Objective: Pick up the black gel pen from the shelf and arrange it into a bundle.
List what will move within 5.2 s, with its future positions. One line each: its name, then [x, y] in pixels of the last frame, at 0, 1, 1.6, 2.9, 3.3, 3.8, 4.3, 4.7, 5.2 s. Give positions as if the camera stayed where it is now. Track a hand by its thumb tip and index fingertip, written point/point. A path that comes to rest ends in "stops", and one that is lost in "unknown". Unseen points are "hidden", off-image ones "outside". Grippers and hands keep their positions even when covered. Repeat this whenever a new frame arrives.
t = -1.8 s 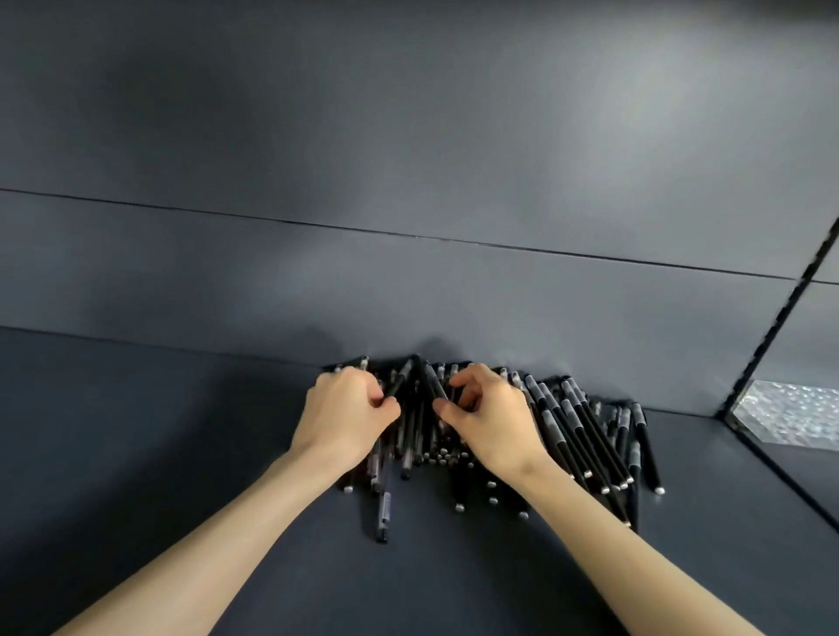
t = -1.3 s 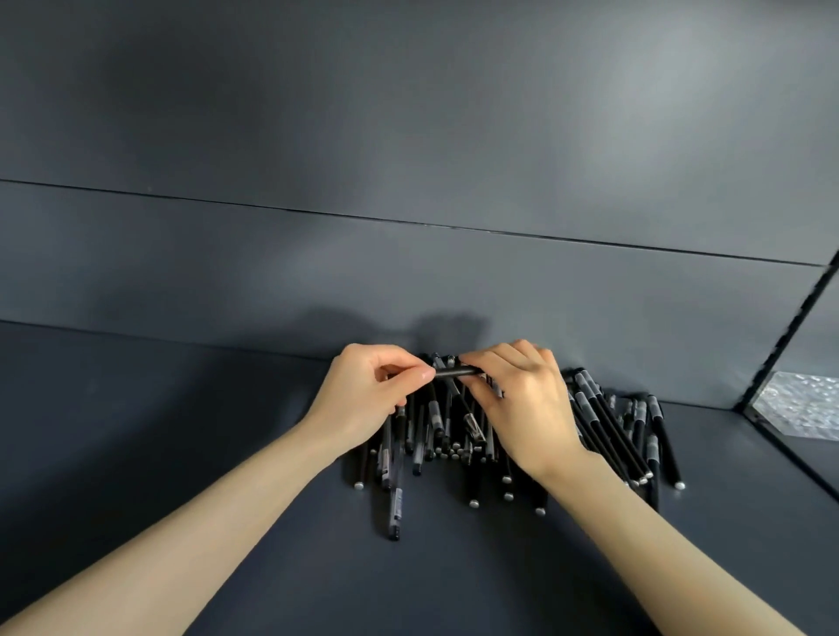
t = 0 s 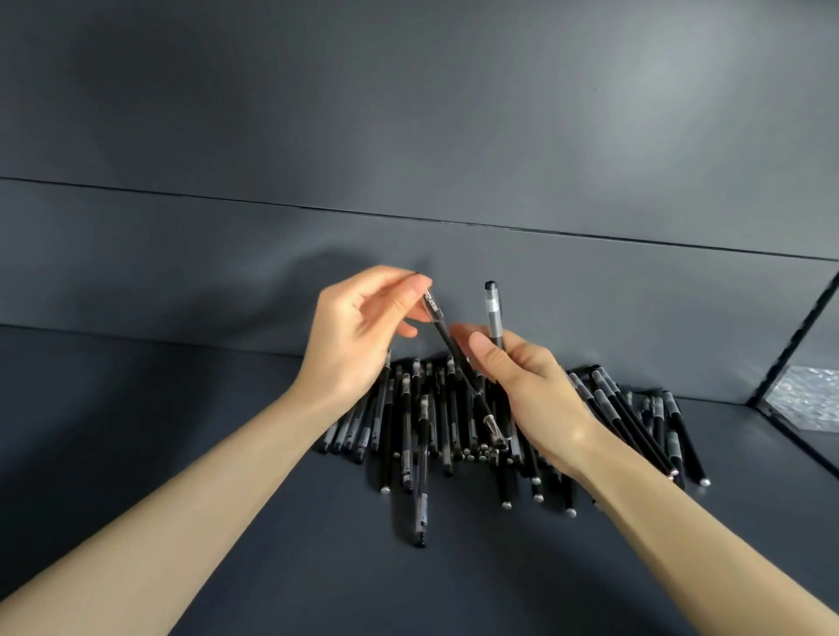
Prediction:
bundle of black gel pens: [499, 354] [472, 388] [475, 392] [485, 380] [491, 386] [510, 380] [538, 392] [552, 396] [538, 402]
left hand: [418, 280]/[430, 283] [399, 403]/[376, 389] [399, 414]/[370, 425] [405, 461]/[409, 401] [397, 391]/[407, 380] [445, 438]/[453, 418] [411, 435]/[424, 403] [425, 441]/[421, 402] [432, 464]/[438, 411]
right hand: [471, 340]/[446, 332] [445, 352]/[428, 360] [444, 360]/[427, 365] [468, 338]/[459, 356] [449, 351]/[440, 371] [471, 335]/[470, 358] [502, 350]/[499, 361] [516, 347]/[543, 385] [500, 354]/[499, 382]

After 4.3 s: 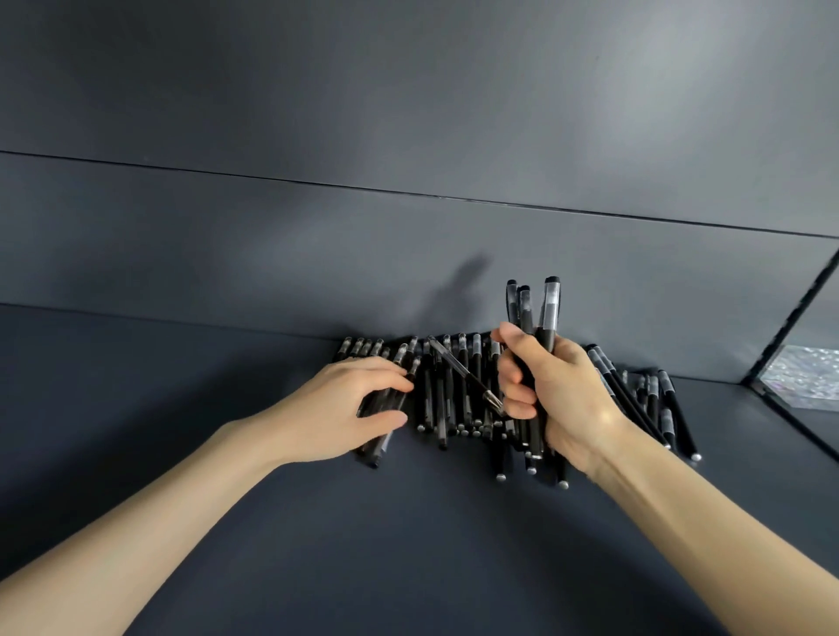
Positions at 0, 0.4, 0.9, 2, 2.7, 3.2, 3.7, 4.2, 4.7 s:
bundle of black gel pens: [534, 367] [547, 371] [533, 376] [578, 356] [591, 365] [583, 369] [571, 372] [575, 362] [595, 354]
left hand: [407, 411]/[420, 380] [420, 415]/[417, 379] [427, 437]/[434, 388] [495, 401]/[503, 376] [518, 380]/[472, 359] [481, 372]/[452, 375] [474, 377]/[455, 365] [511, 345]/[514, 320] [511, 329]/[526, 335]
right hand: [498, 326]/[495, 337] [512, 322]/[538, 360] [496, 329]/[494, 357] [546, 311]/[543, 325] [552, 325]/[557, 345] [544, 331]/[545, 353] [534, 335]/[532, 357] [527, 321]/[539, 346] [549, 310]/[543, 325]

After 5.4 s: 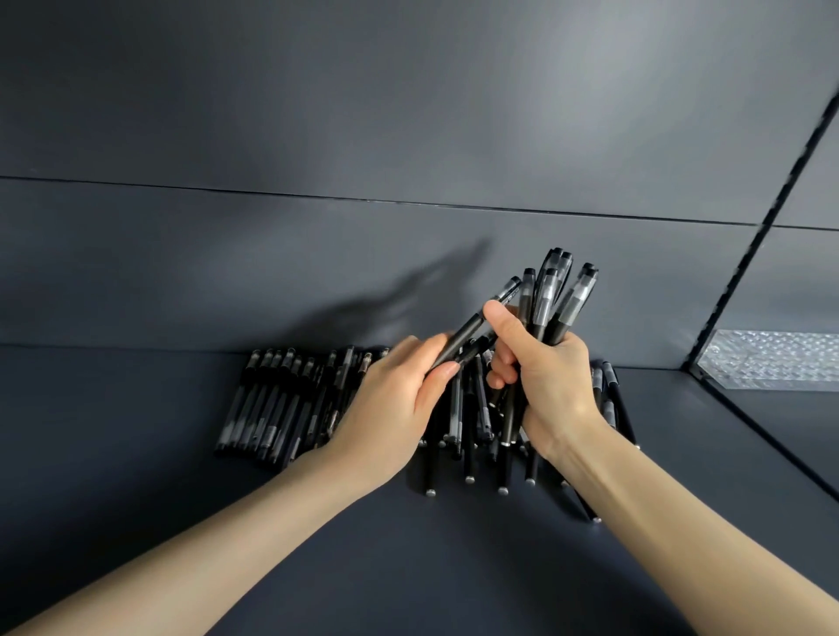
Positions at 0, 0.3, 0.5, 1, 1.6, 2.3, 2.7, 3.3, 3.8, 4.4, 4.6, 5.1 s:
bundle of black gel pens: [539, 344] [566, 329] [577, 334] [499, 359] [501, 362] [496, 367] [493, 360] [500, 365] [488, 368] [443, 371] [396, 408] [386, 448]
black gel pen: [410, 310] [399, 312] [392, 313] [392, 319] [318, 362] [318, 362] [318, 362] [318, 362] hidden hidden hidden hidden
black gel pen: hidden hidden [417, 331] [404, 328] [362, 357] [311, 394] [311, 394] [311, 394] hidden hidden hidden hidden
left hand: [452, 355]/[458, 333] [451, 364]/[448, 323] [410, 323]/[414, 309] [406, 331]/[410, 342] [432, 392]/[418, 366] [406, 366]/[382, 374] [454, 381]/[453, 406] [426, 437]/[434, 410] [396, 332]/[401, 317] [420, 308]/[413, 306] [451, 360]/[443, 289] [445, 401]/[445, 360]
right hand: [487, 304]/[492, 315] [521, 292]/[528, 309] [545, 296]/[553, 307] [458, 321]/[459, 337] [468, 319]/[481, 344] [451, 334]/[451, 343] [454, 325]/[469, 351] [465, 331]/[465, 350] [447, 327]/[439, 345] [397, 360]/[406, 379] [342, 421]/[353, 420] [330, 497]/[335, 482]

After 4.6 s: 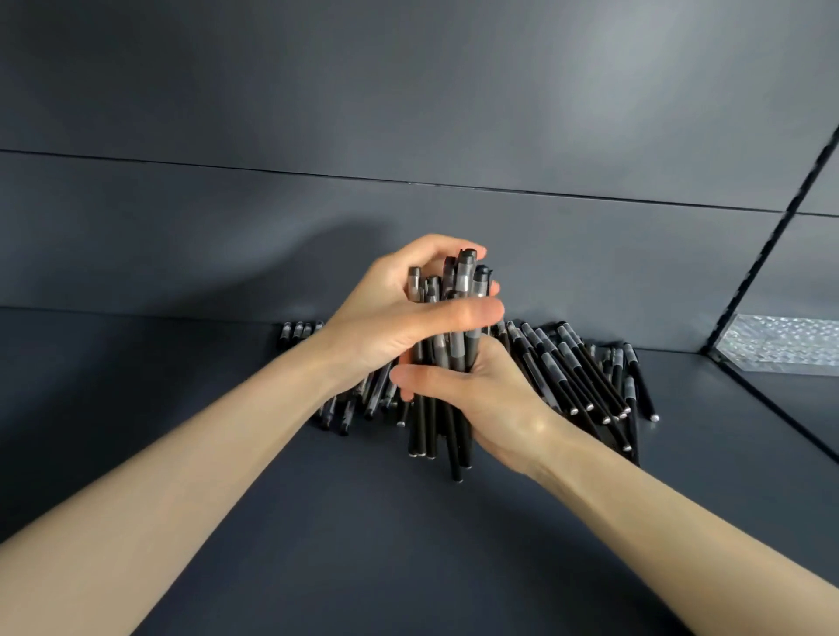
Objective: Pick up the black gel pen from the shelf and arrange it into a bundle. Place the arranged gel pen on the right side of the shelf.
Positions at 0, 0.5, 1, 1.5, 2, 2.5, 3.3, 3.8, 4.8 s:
bundle of black gel pens: [446, 361] [436, 381] [574, 407] [798, 444] [803, 418] [761, 424] [769, 432] [784, 429] outside
left hand: [499, 315]/[489, 258] [492, 352]/[493, 317] [758, 365]/[710, 315] outside outside outside outside outside outside
right hand: [395, 373]/[405, 372] [384, 438]/[388, 426] [650, 460]/[652, 475] outside outside outside outside outside outside

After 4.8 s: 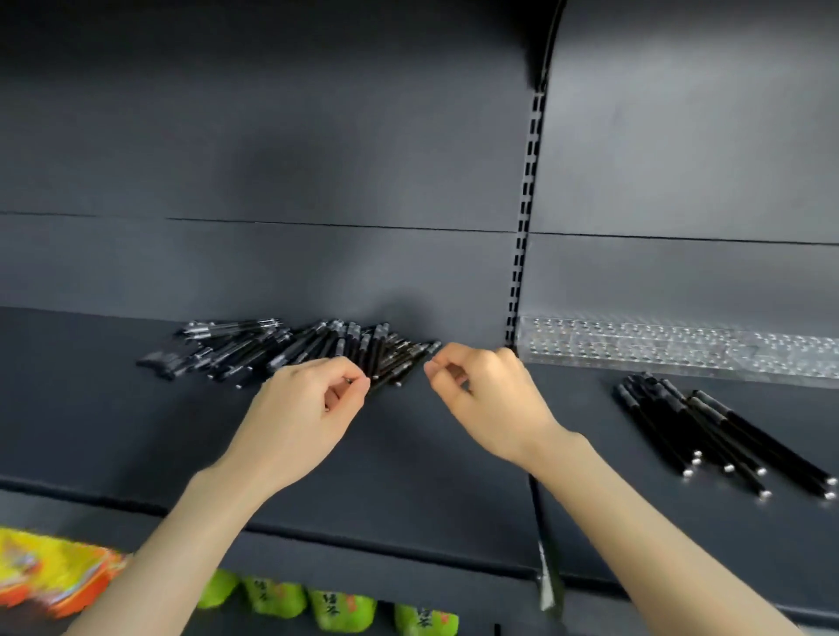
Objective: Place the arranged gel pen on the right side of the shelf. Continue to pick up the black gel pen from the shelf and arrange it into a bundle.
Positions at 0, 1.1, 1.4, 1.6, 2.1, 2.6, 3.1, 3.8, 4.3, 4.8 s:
bundle of black gel pens: hidden hidden hidden hidden [270, 304] [312, 307] [296, 316] [289, 323] [289, 314] [281, 311]
black gel pen: hidden hidden hidden hidden hidden hidden [166, 341] [145, 350] stops
black gel pen: hidden hidden hidden hidden hidden hidden hidden hidden [270, 287] [270, 304]
left hand: [362, 379]/[368, 390] [256, 354]/[269, 340] [267, 350]/[260, 342] [266, 353]/[249, 352] [261, 322]/[251, 335] [271, 350]/[289, 340] [260, 339]/[257, 335] [257, 354]/[229, 346] [246, 301]/[252, 318] [249, 313]/[252, 340]
right hand: [429, 359]/[435, 378] [269, 345]/[283, 338] [273, 345]/[285, 338] [276, 344]/[287, 338] [263, 297]/[265, 311] [308, 283]/[298, 292] [290, 293]/[277, 303] [284, 299]/[270, 310] [263, 293]/[270, 312] [265, 292]/[264, 308]

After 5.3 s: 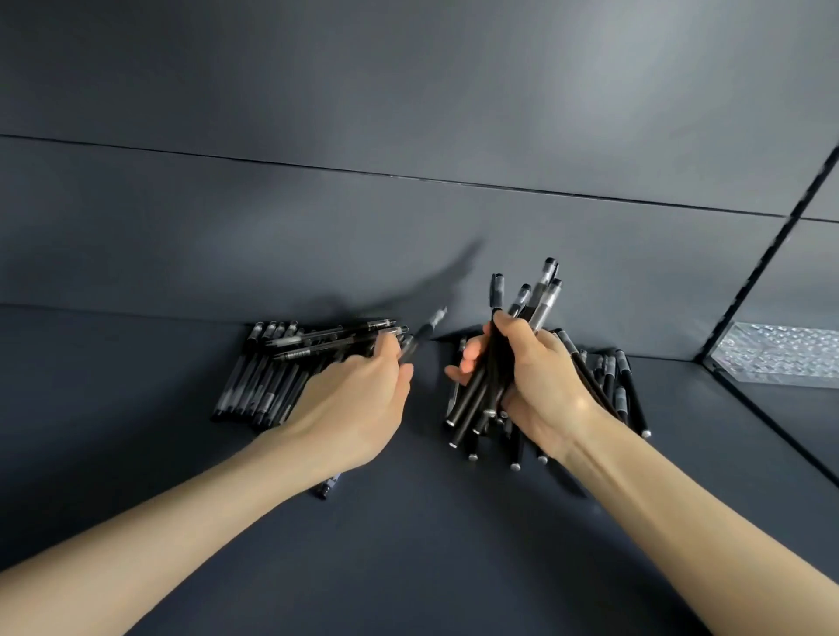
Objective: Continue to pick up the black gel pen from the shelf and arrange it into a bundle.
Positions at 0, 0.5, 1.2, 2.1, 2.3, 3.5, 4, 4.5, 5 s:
bundle of black gel pens: [505, 351] [480, 351] [473, 355] [481, 358] [477, 359] [476, 351] [449, 367] [429, 400] [447, 378]
black gel pen: [409, 349] [412, 412] stops
left hand: [411, 350]/[389, 362] [373, 365]/[362, 345] [379, 383]/[354, 381] [398, 381]/[371, 361] [400, 377]/[372, 353] [431, 368]/[411, 385] [415, 307]/[416, 320] [487, 362]/[489, 317] [473, 288]/[463, 270]
right hand: [491, 310]/[481, 335] [442, 309]/[469, 334] [428, 316]/[462, 356] [448, 313]/[451, 344] [440, 314]/[459, 354] [429, 310]/[454, 351] [393, 358]/[405, 371] [371, 423]/[376, 416] [409, 395]/[418, 400]

